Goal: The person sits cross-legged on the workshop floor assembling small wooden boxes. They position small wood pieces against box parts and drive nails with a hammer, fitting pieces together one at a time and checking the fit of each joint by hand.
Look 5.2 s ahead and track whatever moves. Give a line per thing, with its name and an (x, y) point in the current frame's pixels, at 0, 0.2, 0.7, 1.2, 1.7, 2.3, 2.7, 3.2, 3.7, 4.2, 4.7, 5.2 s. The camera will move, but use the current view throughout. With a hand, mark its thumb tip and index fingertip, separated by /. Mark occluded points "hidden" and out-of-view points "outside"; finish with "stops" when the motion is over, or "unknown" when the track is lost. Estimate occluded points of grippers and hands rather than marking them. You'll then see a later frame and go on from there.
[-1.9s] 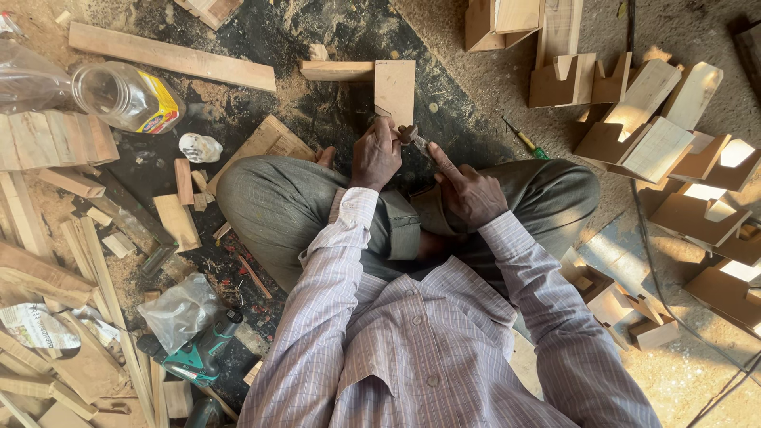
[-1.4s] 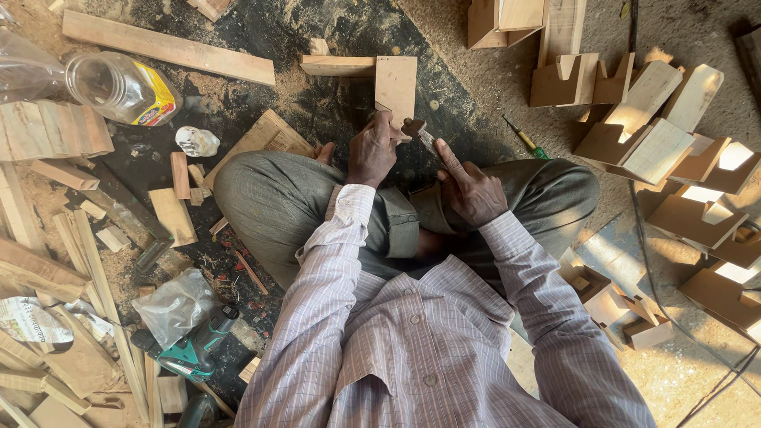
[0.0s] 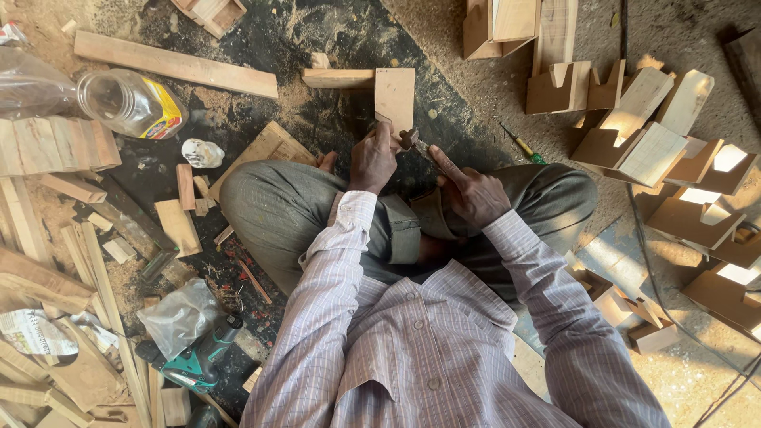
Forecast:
small hammer with wooden handle: (422, 149) (433, 140) (437, 140) (426, 143) (439, 143) (425, 140) (448, 141) (421, 146) (452, 148) (436, 139) (467, 137) (475, 134)
left hand: (394, 144)/(389, 131) (405, 159)/(398, 130) (391, 149)/(390, 127) (389, 148)/(390, 127) (384, 145)/(392, 127) (381, 146)/(391, 127) (386, 144)/(394, 125) (389, 149)/(391, 132) (390, 144)/(394, 126) (388, 141)/(394, 124) (375, 146)/(393, 122) (378, 142)/(380, 124)
right hand: (440, 180)/(438, 144) (443, 177)/(448, 140) (445, 176)/(452, 139) (441, 176)/(441, 141) (446, 173)/(451, 139) (446, 175)/(443, 143) (451, 171)/(456, 137) (449, 178)/(442, 144) (450, 173)/(449, 142) (448, 175)/(445, 143) (469, 169)/(484, 134) (475, 166)/(494, 132)

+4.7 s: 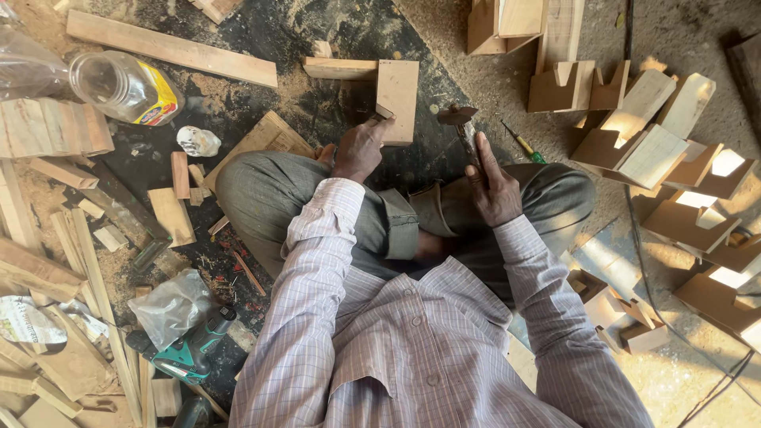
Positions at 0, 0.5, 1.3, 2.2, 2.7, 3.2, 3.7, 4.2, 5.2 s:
small hammer with wooden handle: (467, 134) (475, 131) (488, 126) (506, 109) (495, 124) (485, 138) (484, 142) (480, 144) (429, 140)
left hand: (374, 140)/(392, 117) (377, 136)/(380, 118) (314, 153)/(295, 127) (250, 267)/(247, 263) (219, 212)/(216, 202) (386, 122)/(388, 120) (384, 128)/(385, 127) (383, 132)/(384, 132) (394, 132)/(386, 123)
right hand: (468, 167)/(484, 132) (474, 164)/(495, 129) (483, 155)/(507, 119) (491, 145)/(528, 106) (485, 154)/(523, 117) (477, 166)/(512, 135) (473, 171)/(478, 166) (471, 174)/(478, 161) (437, 175)/(440, 140)

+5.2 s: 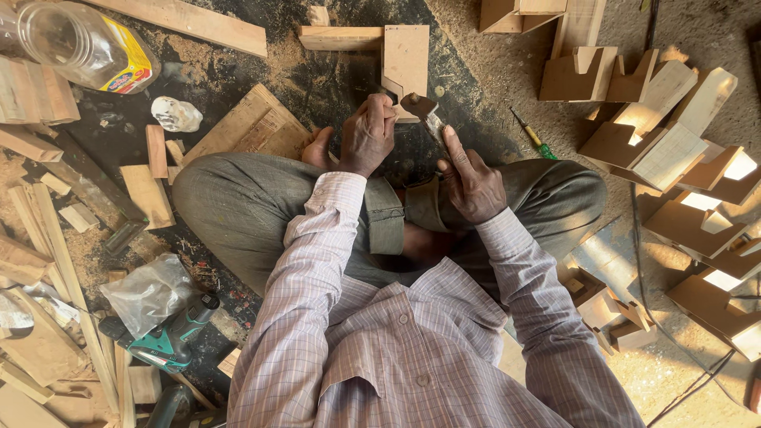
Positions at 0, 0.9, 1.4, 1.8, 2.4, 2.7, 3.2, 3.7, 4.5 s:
small hammer with wooden handle: (434, 125) (426, 119) (420, 122) (420, 122) (419, 121) (423, 117) (439, 122) (431, 120) (445, 111)

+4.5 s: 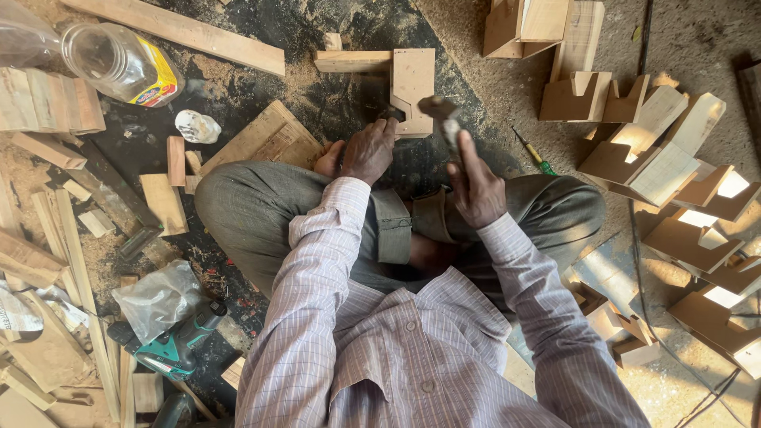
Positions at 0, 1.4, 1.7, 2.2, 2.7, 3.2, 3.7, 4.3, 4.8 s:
small hammer with wooden handle: (449, 128) (425, 136) (428, 135) (483, 132) (457, 125) stops
notched wooden box with long back board: (400, 80) (401, 77) (401, 75) (392, 92) (378, 114) (381, 113) (381, 117) (379, 112) (387, 67)
left hand: (387, 134)/(389, 126) (391, 129)/(393, 120) (396, 126)/(395, 119) (393, 103)/(389, 82) (392, 127)/(354, 106) (386, 122)/(368, 124) (379, 122)/(379, 131) (410, 146)/(377, 119) (400, 115)/(410, 83)
right hand: (448, 167)/(462, 133) (445, 169)/(445, 135) (442, 172)/(445, 134) (477, 160)/(494, 132) (453, 130)/(461, 137) (451, 123)/(455, 145) stops

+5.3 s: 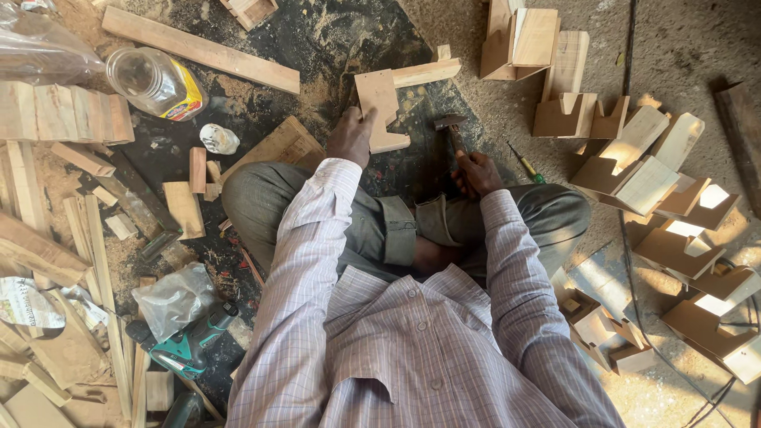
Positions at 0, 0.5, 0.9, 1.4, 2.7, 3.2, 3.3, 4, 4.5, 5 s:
left hand: (361, 135)/(373, 106) (383, 138)/(370, 137) (386, 138)/(369, 138) (384, 140)/(366, 137) (379, 138)/(360, 126) (202, 192)/(190, 187) (207, 228)/(199, 225) (255, 264)/(248, 255) (304, 181)/(295, 175) (376, 140)/(374, 125)
right hand: (450, 140)/(451, 160) (403, 133)/(413, 108) (386, 130)/(383, 117) (383, 133)/(382, 121) (388, 126)/(380, 116) (396, 128)/(390, 117) (398, 127)/(391, 117) (399, 124)/(391, 113) (391, 126)/(384, 117) (389, 130)/(382, 118)

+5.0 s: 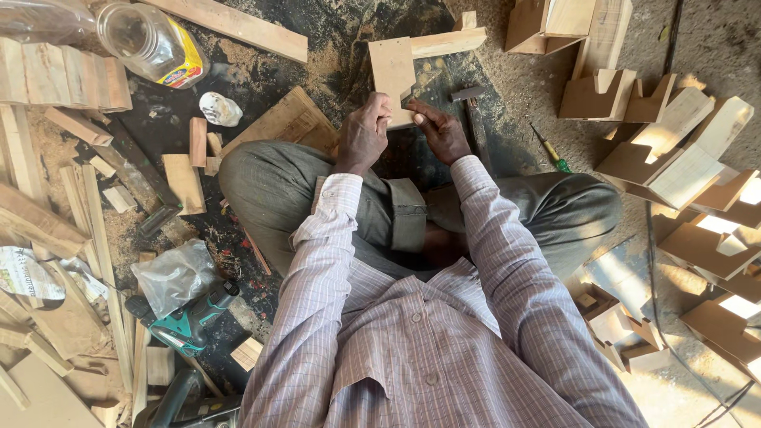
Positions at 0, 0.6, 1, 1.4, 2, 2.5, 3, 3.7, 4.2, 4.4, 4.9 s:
small hammer with wooden handle: (476, 124) (476, 124) (476, 124) (473, 121) (429, 119) (416, 128) (428, 124) (421, 121) (420, 126) (430, 122) (428, 123)
right hand: (404, 105)/(397, 92) (405, 109)/(398, 97) (411, 108)/(417, 78) (463, 144)/(489, 121) (441, 162)/(448, 120) (435, 169)/(436, 130) (439, 164)/(447, 127) (441, 159)/(443, 122) stops

